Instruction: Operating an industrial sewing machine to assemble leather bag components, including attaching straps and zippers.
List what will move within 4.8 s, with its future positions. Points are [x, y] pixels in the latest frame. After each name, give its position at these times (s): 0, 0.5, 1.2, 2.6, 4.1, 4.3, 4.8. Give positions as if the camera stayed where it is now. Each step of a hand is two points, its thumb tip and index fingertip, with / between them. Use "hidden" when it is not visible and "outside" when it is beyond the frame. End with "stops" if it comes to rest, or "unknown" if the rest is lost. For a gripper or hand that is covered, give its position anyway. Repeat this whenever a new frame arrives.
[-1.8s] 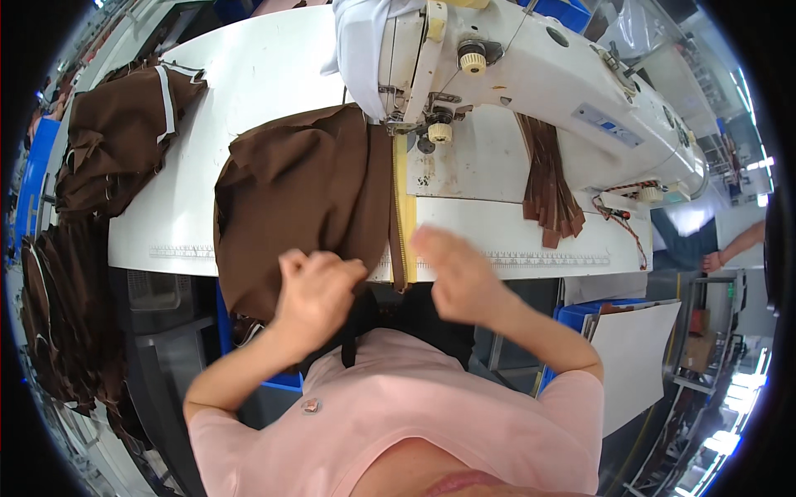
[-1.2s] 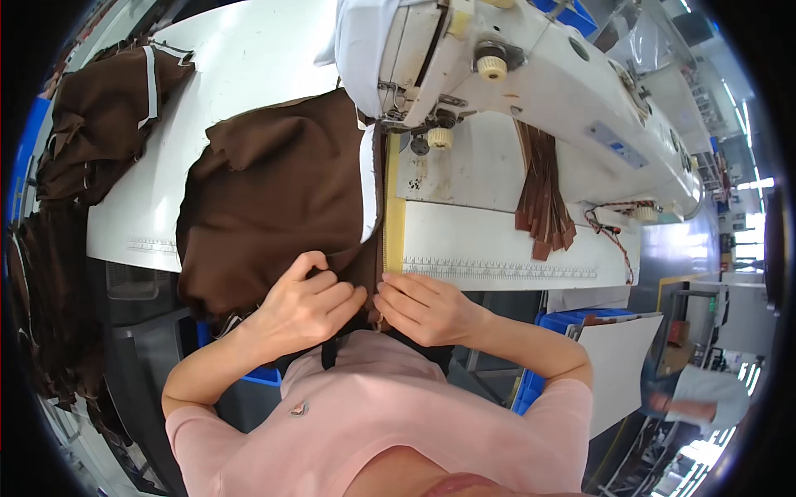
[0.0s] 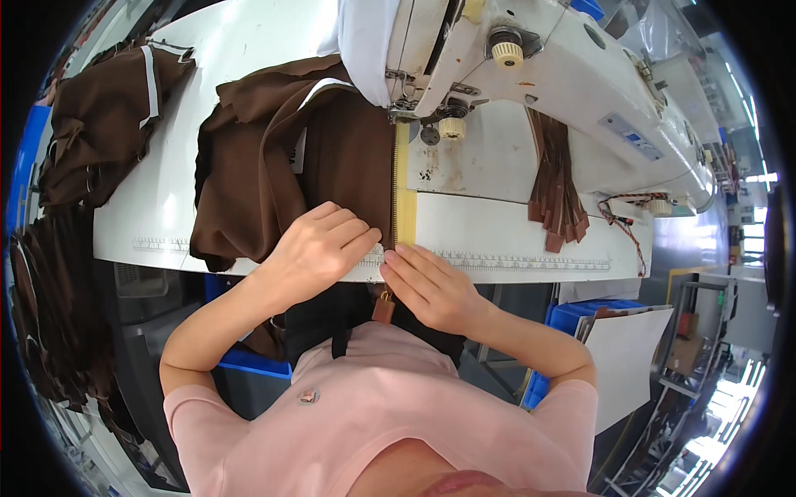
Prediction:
brown fabric lining with grey strips: [292, 162] [296, 139] [271, 89] [264, 68] [236, 150] [241, 148] [243, 141]
brown zipper with brass teeth: [393, 209] [394, 195] [397, 215] [394, 210] [392, 242] [390, 239] [382, 226]
left hand: [358, 250]/[371, 234] [354, 233]/[369, 211] [356, 154]/[374, 142] [350, 138]/[364, 132] [349, 182]/[343, 179] [366, 146]/[378, 134] [356, 147]/[372, 135]
right hand: [405, 282]/[392, 265] [399, 271]/[393, 250] [400, 203]/[394, 187] [396, 193]/[390, 166] [377, 191]/[371, 181] [385, 195]/[381, 185] [395, 190]/[387, 172]

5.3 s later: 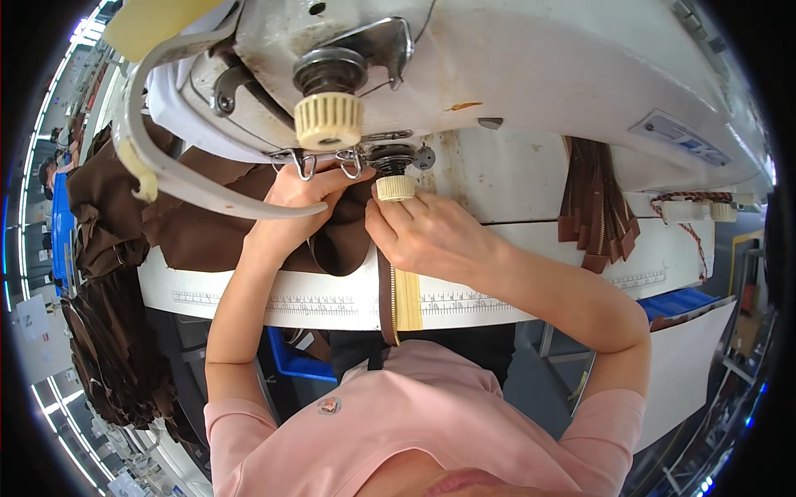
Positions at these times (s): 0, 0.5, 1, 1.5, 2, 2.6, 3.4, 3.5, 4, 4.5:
brown fabric lining with grey strips: [221, 217] [221, 222] [236, 189] [230, 188] [233, 266] [278, 220] [246, 157] [244, 153] [248, 151] [238, 139]
brown zipper with brass teeth: [387, 273] [388, 269] [386, 254] [384, 249] [393, 259] [388, 231] [376, 168] [376, 162] [381, 158] [363, 147]
left hand: [338, 184]/[368, 169] [338, 191]/[364, 174] [339, 174]/[368, 155] [345, 218]/[347, 200] [332, 356]/[340, 345] [372, 302]/[367, 301] [361, 197]/[368, 188] [363, 183]/[370, 173] [364, 184]/[370, 176] [349, 160]/[354, 149]
right hand: [395, 227]/[387, 204] [403, 223]/[387, 203] [398, 198]/[388, 186] [448, 236]/[432, 207] [416, 343]/[410, 333] [413, 309]/[406, 295] [403, 202]/[405, 199] [406, 189]/[403, 185] [431, 173]/[407, 168] [417, 202]/[391, 186]

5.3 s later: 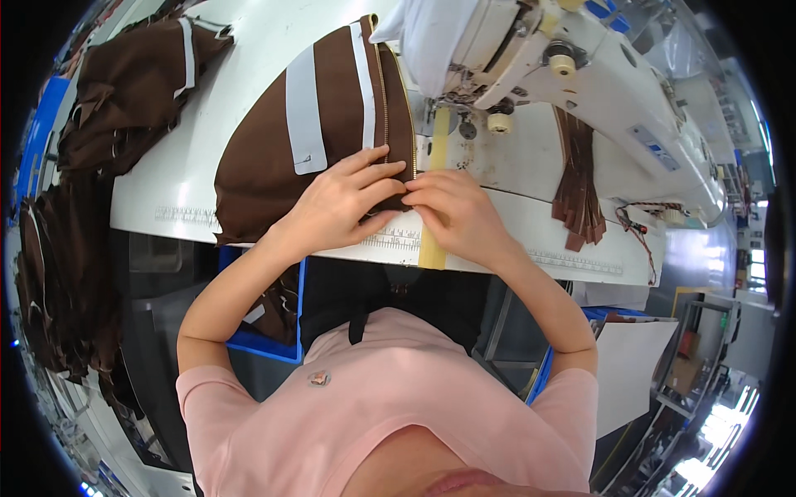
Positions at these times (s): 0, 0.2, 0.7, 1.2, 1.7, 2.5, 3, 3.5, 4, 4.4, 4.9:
brown fabric lining with grey strips: [305, 134] [324, 128] [330, 124] [330, 133] [317, 89] [331, 104] [321, 77] [319, 75] [318, 76] [317, 76] [322, 55]
brown zipper with brass teeth: [407, 122] [427, 160] [429, 163] [431, 154] [430, 166] [429, 148] [428, 130] [426, 126] [428, 126] [429, 124] [406, 117]
left hand: [388, 208]/[396, 188] [398, 222]/[405, 198] [402, 221]/[404, 204] [406, 196]/[411, 189] [373, 104]/[375, 98] [406, 178]/[415, 169] [407, 140]/[418, 129] [407, 137]/[419, 129] [405, 142]/[418, 134] [412, 140]/[423, 131] [400, 122]/[414, 115]
right hand: [421, 207]/[412, 200] [501, 138]/[499, 126] [502, 136]/[506, 111] [429, 198]/[430, 190] [440, 228]/[434, 213] [449, 196]/[431, 182] [461, 159]/[437, 142] [458, 147]/[446, 139] [452, 155]/[442, 141] [456, 153]/[447, 143] [462, 139]/[451, 126]

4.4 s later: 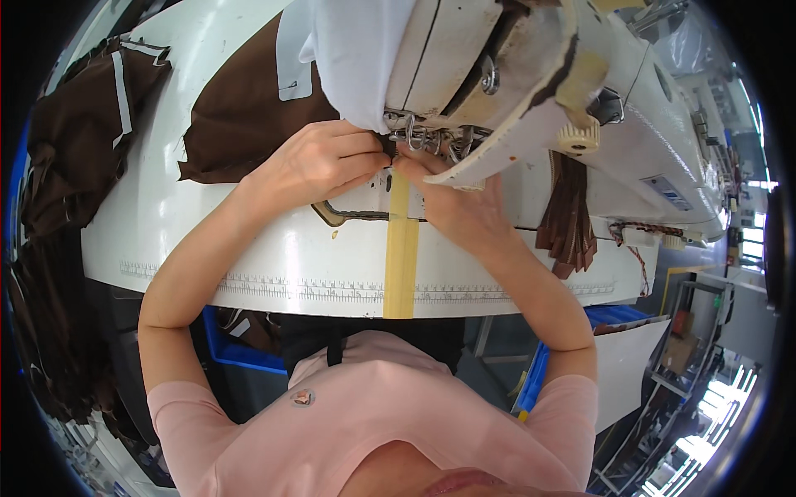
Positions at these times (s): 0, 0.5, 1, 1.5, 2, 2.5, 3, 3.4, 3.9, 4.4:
brown fabric lining with grey strips: [252, 106] [254, 79] [226, 208] [221, 240] [229, 239] [250, 239] [252, 244] [254, 231] [201, 311] hidden
brown zipper with brass teeth: [389, 147] [358, 148] [316, 152] [300, 186] [313, 207] [334, 214] [340, 216] [335, 195] [221, 291] hidden
left hand: [369, 169]/[381, 158] [354, 148]/[370, 139] [300, 259]/[305, 253] [244, 245]/[244, 230] [301, 307]/[297, 297] [323, 325]/[320, 319] [321, 322]/[316, 317] [245, 277]/[262, 272] [187, 347]/[174, 339] [314, 370]/[317, 367]
right hand: [423, 178]/[411, 169] [430, 161]/[416, 147] [315, 239]/[313, 225] [300, 276]/[296, 270] [319, 295]/[316, 295] [339, 321]/[341, 322] [333, 320]/[332, 314] [331, 294]/[337, 292] [319, 327]/[295, 320] [552, 206]/[557, 210]

